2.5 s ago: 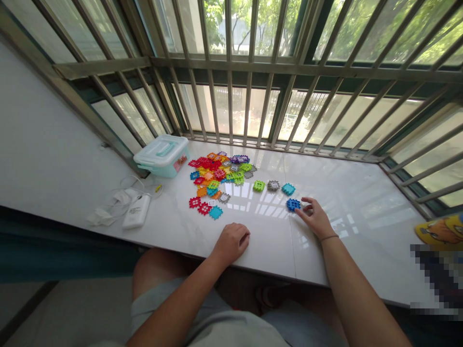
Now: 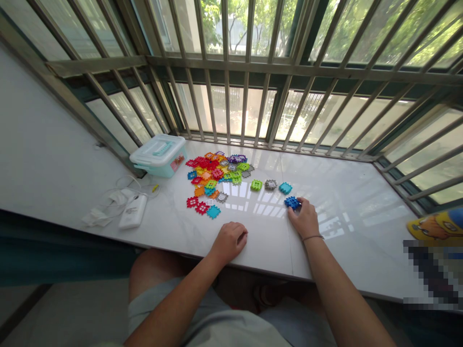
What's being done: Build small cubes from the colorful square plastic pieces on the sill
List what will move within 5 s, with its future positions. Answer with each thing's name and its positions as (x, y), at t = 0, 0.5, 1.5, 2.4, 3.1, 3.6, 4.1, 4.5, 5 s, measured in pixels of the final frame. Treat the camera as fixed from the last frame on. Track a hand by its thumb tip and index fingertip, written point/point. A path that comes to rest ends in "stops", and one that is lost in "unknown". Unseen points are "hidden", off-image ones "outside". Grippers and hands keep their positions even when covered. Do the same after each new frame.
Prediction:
blue square plastic piece stack: (292, 202) (292, 203) (293, 203) (258, 232) (254, 236) stops
left hand: (244, 236)/(246, 236) (244, 235)/(247, 236) (244, 235)/(246, 236) (249, 239)/(249, 225) (247, 243)/(251, 228) stops
right hand: (291, 208)/(297, 199) (291, 208)/(297, 199) (289, 207)/(297, 199) (262, 239)/(259, 226) (255, 246)/(254, 228) (255, 243)/(255, 229) (268, 234)/(262, 228) stops

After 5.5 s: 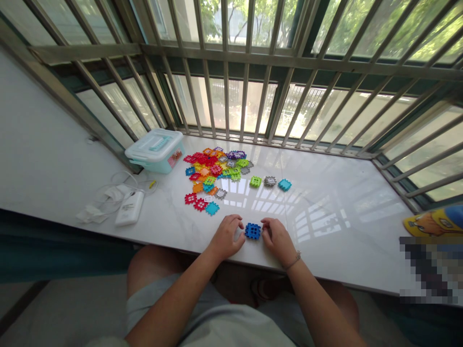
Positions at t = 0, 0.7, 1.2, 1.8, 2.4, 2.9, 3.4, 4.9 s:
left hand: (241, 233)/(244, 230) (242, 235)/(245, 232) (240, 235)/(246, 228) (245, 235)/(247, 232) (245, 234)/(247, 232) (245, 234)/(247, 233) (245, 234)/(247, 233) (253, 244)/(255, 232)
right hand: (266, 230)/(261, 223) (265, 232)/(260, 223) (254, 239)/(256, 223) stops

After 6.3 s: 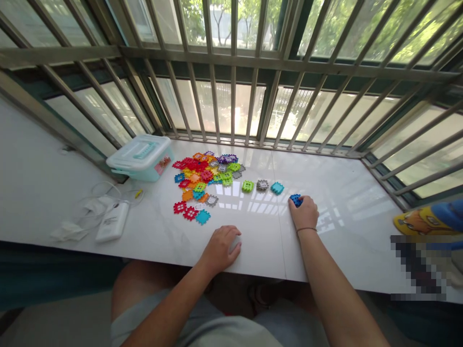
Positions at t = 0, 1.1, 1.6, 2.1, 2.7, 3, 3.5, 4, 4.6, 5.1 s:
blue square plastic piece stack: (296, 200) (287, 201) (282, 201) stops
left hand: (237, 244)/(241, 236) (237, 243)/(239, 240) (237, 242)/(240, 241) (237, 242)/(239, 241) (236, 242)/(238, 242) (236, 242)/(238, 241) (236, 241)/(239, 241) (237, 243)/(238, 242) (237, 246)/(240, 244) (229, 274)/(237, 259)
right hand: (291, 200)/(299, 199) (283, 204)/(289, 201) (282, 202)/(290, 199) (273, 191)/(279, 181) (281, 194)/(276, 181) (282, 194)/(275, 182) (281, 195)/(275, 183) (292, 221)/(292, 209) (300, 265)/(297, 253) (299, 265)/(298, 255)

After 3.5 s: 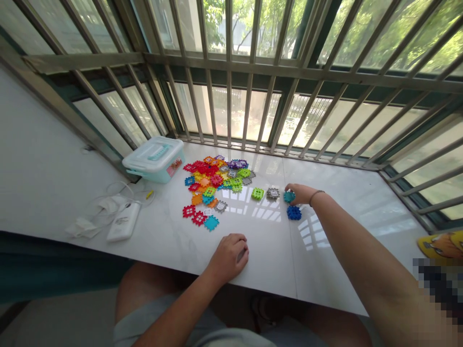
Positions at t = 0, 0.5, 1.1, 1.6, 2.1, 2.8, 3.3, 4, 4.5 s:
left hand: (245, 252)/(248, 252) (246, 254)/(248, 253) (246, 257)/(249, 255) (236, 287)/(246, 271) (235, 295)/(248, 270) (240, 289)/(247, 271) (240, 288)/(247, 271) (237, 293)/(245, 275) (236, 293)/(246, 277)
right hand: (292, 205)/(286, 191) (305, 235)/(305, 222) (312, 283)/(310, 270) (312, 284)/(310, 272) (314, 284)/(311, 273) (317, 287)/(312, 275) (318, 285)/(313, 277) (319, 287)/(315, 278) (293, 275)/(292, 271)

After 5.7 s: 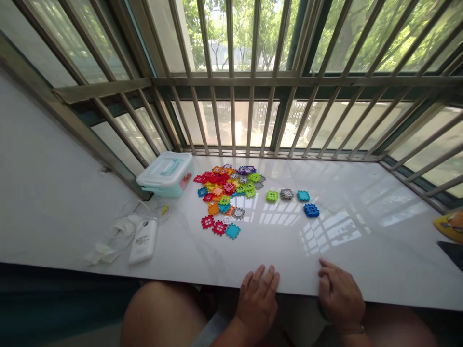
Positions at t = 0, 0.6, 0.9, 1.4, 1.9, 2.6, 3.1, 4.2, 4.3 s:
lime green square plastic piece: (225, 200) (225, 200) (226, 201) (227, 201) (227, 203) (229, 202) (228, 200) (234, 200) (235, 201)
left hand: (276, 297)/(279, 276) (254, 228)/(251, 233) (234, 201)/(235, 198) (230, 202)/(230, 199) (229, 202)/(230, 200) (230, 204)/(231, 198) (229, 203)/(229, 200) (228, 196)/(229, 195) (230, 198)/(231, 197)
right hand: (324, 277)/(320, 274) (321, 273)/(319, 270) (277, 230)/(272, 227) (243, 200)/(241, 199) (239, 202)/(240, 203) (238, 203)/(239, 205) (238, 203)/(239, 205) (235, 206)/(236, 196) (236, 206)/(234, 200)

